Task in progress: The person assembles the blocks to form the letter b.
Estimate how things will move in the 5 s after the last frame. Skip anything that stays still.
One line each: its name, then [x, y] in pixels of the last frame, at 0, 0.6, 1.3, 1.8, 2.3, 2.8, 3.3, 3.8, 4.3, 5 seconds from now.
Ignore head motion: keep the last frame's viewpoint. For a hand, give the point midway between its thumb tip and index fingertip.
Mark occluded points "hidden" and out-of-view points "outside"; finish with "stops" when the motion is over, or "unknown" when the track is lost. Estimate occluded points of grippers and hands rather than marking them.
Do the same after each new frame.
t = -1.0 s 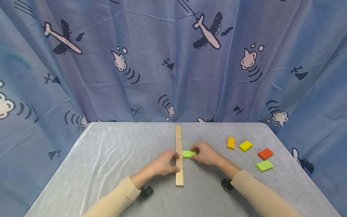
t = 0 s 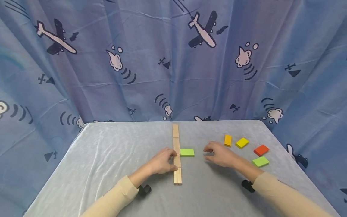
light green block: [261, 162] [261, 162] [258, 162] [259, 162] [256, 162] [242, 161] [222, 158] [208, 153] [202, 154] [201, 156]
right hand: [210, 155] [233, 157] [258, 160] [265, 162] [263, 163] [249, 162] [230, 158] [215, 154] [209, 154] [208, 157]

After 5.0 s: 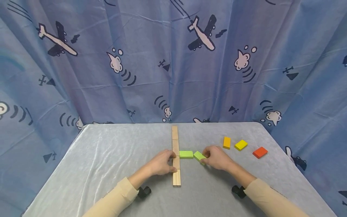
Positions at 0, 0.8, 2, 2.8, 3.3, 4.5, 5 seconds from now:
right hand: [207, 158] [196, 152] [191, 152] [194, 150] [201, 154] [202, 156] [210, 151]

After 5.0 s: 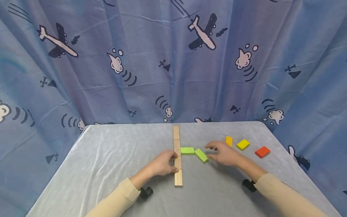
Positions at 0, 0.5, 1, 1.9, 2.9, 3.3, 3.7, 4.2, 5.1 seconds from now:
orange block: [229, 141] [229, 141] [228, 142] [228, 142] [220, 155] [216, 162] [212, 168] [210, 169] [209, 169]
right hand: [211, 151] [224, 148] [231, 141] [231, 142] [223, 155] [218, 162] [214, 167] [211, 170] [229, 154]

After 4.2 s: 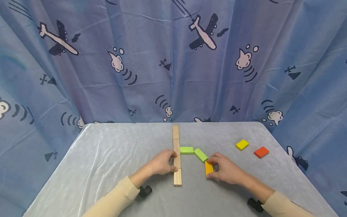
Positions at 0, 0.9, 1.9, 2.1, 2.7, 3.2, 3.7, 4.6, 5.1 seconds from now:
red block: [261, 153] [261, 153] [261, 153] [260, 152] [260, 152] [250, 154] [236, 157] [212, 178] [209, 186]
right hand: [211, 169] [228, 154] [262, 147] [266, 150] [265, 152] [255, 154] [240, 157] [216, 177] [213, 186]

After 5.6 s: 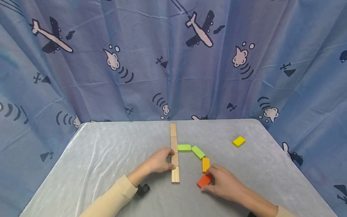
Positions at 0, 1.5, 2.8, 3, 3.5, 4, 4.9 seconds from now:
left hand: [181, 160] [181, 161] [179, 147] [178, 142] [177, 134] [177, 130] [179, 126]
right hand: [208, 184] [241, 141] [242, 141] stops

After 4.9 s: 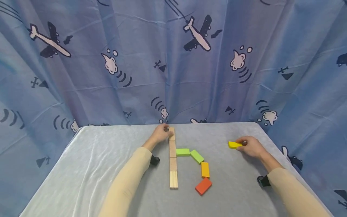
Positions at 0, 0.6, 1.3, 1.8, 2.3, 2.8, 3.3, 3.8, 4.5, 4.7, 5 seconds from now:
yellow block: [235, 145] [227, 145] [218, 147] [212, 151] [204, 157] [195, 165] [190, 173] [188, 178] [186, 183] [186, 185] [186, 186]
left hand: [177, 129] [178, 130] [178, 131] [178, 132] [178, 133] [178, 133] [178, 135] [178, 141] [179, 146] [179, 147] [179, 151]
right hand: [242, 145] [234, 144] [225, 146] [219, 151] [211, 157] [202, 167] [196, 174] [194, 178] [192, 183] [191, 185] [192, 186]

